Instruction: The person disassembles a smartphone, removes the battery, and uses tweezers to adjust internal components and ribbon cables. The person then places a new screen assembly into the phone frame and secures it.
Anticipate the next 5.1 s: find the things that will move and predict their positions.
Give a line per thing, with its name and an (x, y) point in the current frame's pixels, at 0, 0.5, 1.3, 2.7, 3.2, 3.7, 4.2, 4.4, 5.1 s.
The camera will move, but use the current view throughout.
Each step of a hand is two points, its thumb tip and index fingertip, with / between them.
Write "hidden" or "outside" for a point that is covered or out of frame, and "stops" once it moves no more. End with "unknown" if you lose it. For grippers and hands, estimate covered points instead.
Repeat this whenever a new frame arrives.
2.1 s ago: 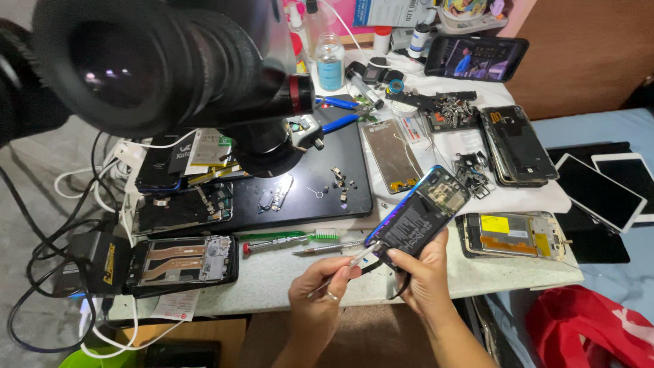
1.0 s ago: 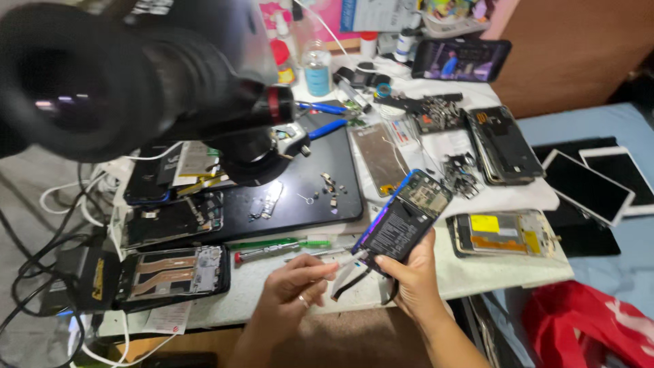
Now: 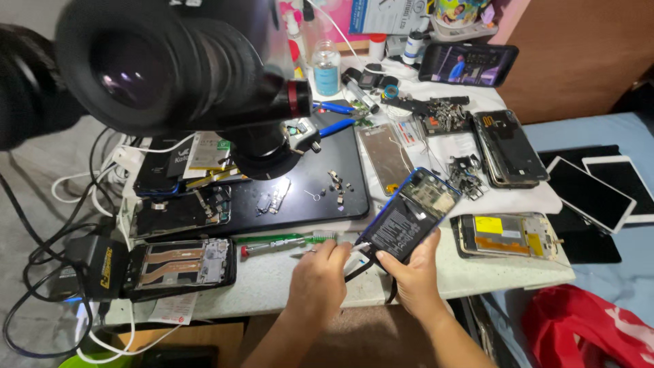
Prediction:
metal tweezers: (354, 248) hidden hidden hidden (301, 257) (295, 257) (296, 257) (297, 257) (323, 250)
left hand: (339, 263)/(350, 245) (347, 266)/(345, 252) (317, 264)/(328, 244) (337, 254)/(341, 251) (351, 259)/(347, 242) (346, 262)/(342, 252) (335, 263)/(333, 259) (342, 272)/(341, 251) (334, 252)/(330, 254)

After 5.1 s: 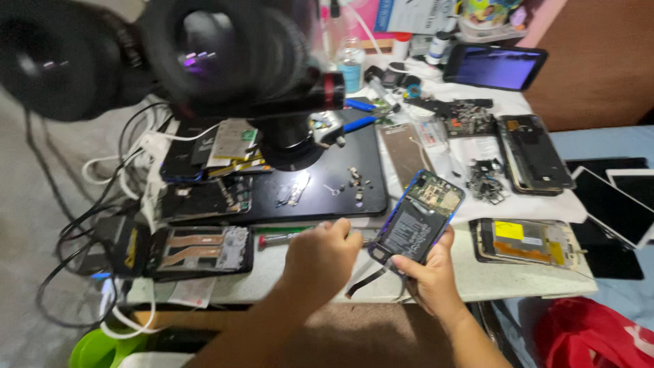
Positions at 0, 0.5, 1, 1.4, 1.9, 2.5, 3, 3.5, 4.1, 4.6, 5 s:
blue opened smartphone frame: (417, 223) (413, 223) (408, 229) (412, 252) (465, 277) (416, 263) (411, 258) (407, 256) stops
black phone battery: (413, 230) (410, 231) (406, 236) (415, 261) (470, 286) (423, 265) (419, 262) (416, 261) stops
metal tweezers: (340, 244) (358, 240) (357, 244) (378, 283) (360, 242) (330, 255) (368, 279) (373, 264) (369, 255) stops
silver craft knife: (353, 243) (353, 243) (353, 243) (353, 243) (356, 245) (333, 254) (322, 237) stops
left hand: (350, 246)/(346, 248) (337, 246)/(354, 238) (335, 258)/(351, 251) (359, 305)/(366, 295) (352, 253)/(350, 244) (311, 264)/(314, 258) (339, 295)/(355, 279) (360, 281)/(361, 268) (343, 255)/(363, 257) stops
right hand: (395, 258)/(429, 217) (395, 259)/(423, 220) (396, 268)/(420, 216) (418, 292)/(426, 223) (482, 317)/(484, 254) (443, 278)/(427, 241) (432, 295)/(429, 264) (423, 292)/(421, 258) (423, 289)/(420, 256) (422, 289)/(419, 255) (420, 290)/(416, 251)

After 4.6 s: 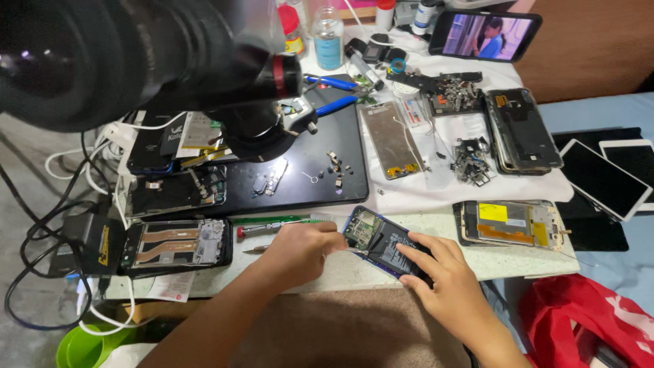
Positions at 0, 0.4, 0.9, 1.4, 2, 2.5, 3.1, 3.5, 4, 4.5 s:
blue opened smartphone frame: (389, 245) (371, 249) (370, 253) (371, 254) (384, 267) (382, 271) (378, 279) (376, 281) (375, 275) (390, 266)
left hand: (321, 251)/(343, 248) (324, 250)/(347, 249) (337, 264)/(347, 257) (350, 263)/(351, 256) (357, 279)/(366, 269) (368, 274)/(372, 271) (373, 276)/(375, 271) (378, 278)/(378, 271) (358, 267)/(357, 265) (366, 270)/(368, 260)
right hand: (404, 280)/(401, 246) (403, 282)/(399, 242) (404, 283)/(401, 241) (404, 280)/(403, 238) (406, 278)/(412, 242) (407, 274)/(408, 245) (406, 272)/(405, 246) (413, 270)/(404, 245) (399, 276)/(410, 244) (394, 274)/(407, 241)

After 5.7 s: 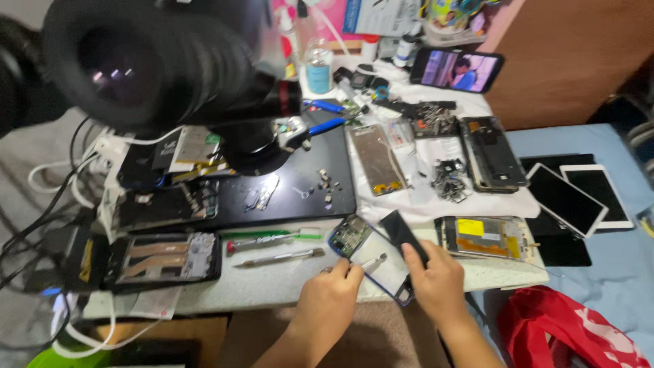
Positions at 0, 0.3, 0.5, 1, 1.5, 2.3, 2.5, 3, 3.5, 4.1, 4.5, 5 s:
blue opened smartphone frame: (374, 260) (374, 260) (374, 260) (374, 260) (374, 260) (374, 260) (374, 260) (374, 260) (374, 260) (374, 260) (374, 260) (361, 256)
black phone battery: (405, 238) (423, 229) (429, 217) (387, 248) (389, 252) (390, 268) (393, 272) (379, 288) (371, 267) (133, 175) (197, 140) (212, 142)
metal tweezers: (369, 265) (365, 264) (359, 250) (364, 232) (364, 232) (381, 281) (390, 288) (348, 313) (326, 287) (170, 208) (244, 247) (320, 287)
left hand: (349, 285)/(355, 278) (356, 276)/(350, 274) (354, 263)/(346, 264) (381, 250)/(373, 253) (377, 256)/(372, 253) (392, 282)/(379, 270) (395, 286)/(377, 281) (364, 313)/(360, 307) (359, 296)/(347, 287) (168, 208)/(155, 192) (207, 161)/(209, 148) (304, 277)/(307, 268)
right hand: (408, 250)/(416, 243) (432, 240)/(430, 231) (443, 230)/(439, 217) (383, 271)/(394, 246) (382, 267)/(390, 246) (416, 248)/(409, 258) (415, 249)/(413, 271) (415, 263)/(395, 279) (407, 249)/(388, 262) (449, 266)/(441, 261) (431, 274)/(429, 269) (384, 251)/(391, 252)

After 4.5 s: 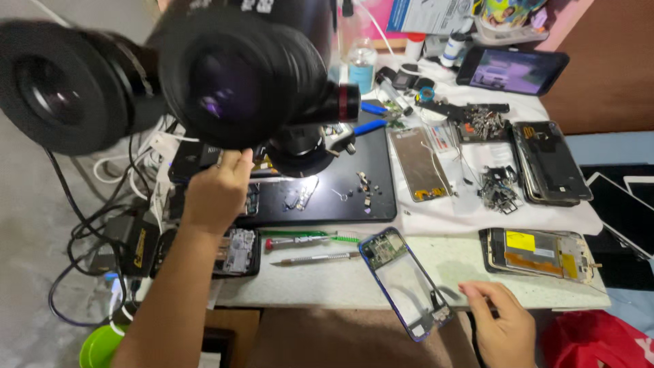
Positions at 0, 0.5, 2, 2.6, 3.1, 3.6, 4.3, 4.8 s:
blue opened smartphone frame: (405, 283) (405, 284) (433, 251) (432, 252) (432, 251) (431, 249) (427, 252) (425, 241)
black phone battery: (237, 149) (250, 151) stops
metal tweezers: (278, 254) (351, 298) (385, 241) (381, 239) (382, 239) (386, 245) (378, 239) (375, 239)
left hand: (245, 168)/(247, 155) (335, 287)/(339, 278) (403, 249)/(404, 247) (404, 256)/(402, 251) (404, 253)/(400, 249) (403, 251)/(396, 250) (400, 249)/(395, 246) (398, 247)/(390, 243)
right hand: (470, 291)/(467, 285) (420, 264)/(427, 266) (445, 248)/(447, 244) (440, 246)/(446, 242) (434, 253)/(441, 248) (432, 249)/(441, 248) (429, 251)/(441, 245) (427, 254)/(435, 248)

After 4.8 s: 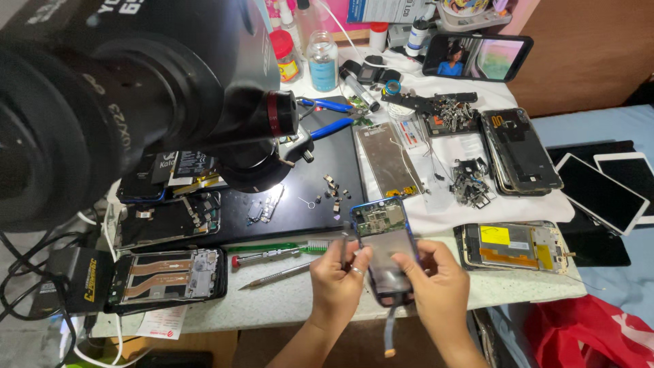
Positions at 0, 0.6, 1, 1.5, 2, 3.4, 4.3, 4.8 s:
blue opened smartphone frame: (387, 252) (393, 263) (396, 263) (396, 264) (411, 279) (402, 286) (404, 279) (412, 282)
metal tweezers: (344, 245) (354, 282) (365, 285) (362, 286) (385, 318) (412, 289) (406, 271) (423, 280)
left hand: (368, 252)/(360, 249) (374, 268)/(365, 247) (376, 264)/(363, 251) (379, 266)/(365, 256) (387, 283)/(371, 281) (391, 295)/(383, 287) (390, 278)/(388, 271) (410, 293)/(395, 276)
right hand: (398, 257)/(407, 250) (410, 276)/(404, 263) (411, 275)/(409, 268) (412, 273)/(411, 264) (423, 295)/(440, 294) (423, 292)/(424, 286) (422, 280)/(414, 278) (427, 278)/(416, 276)

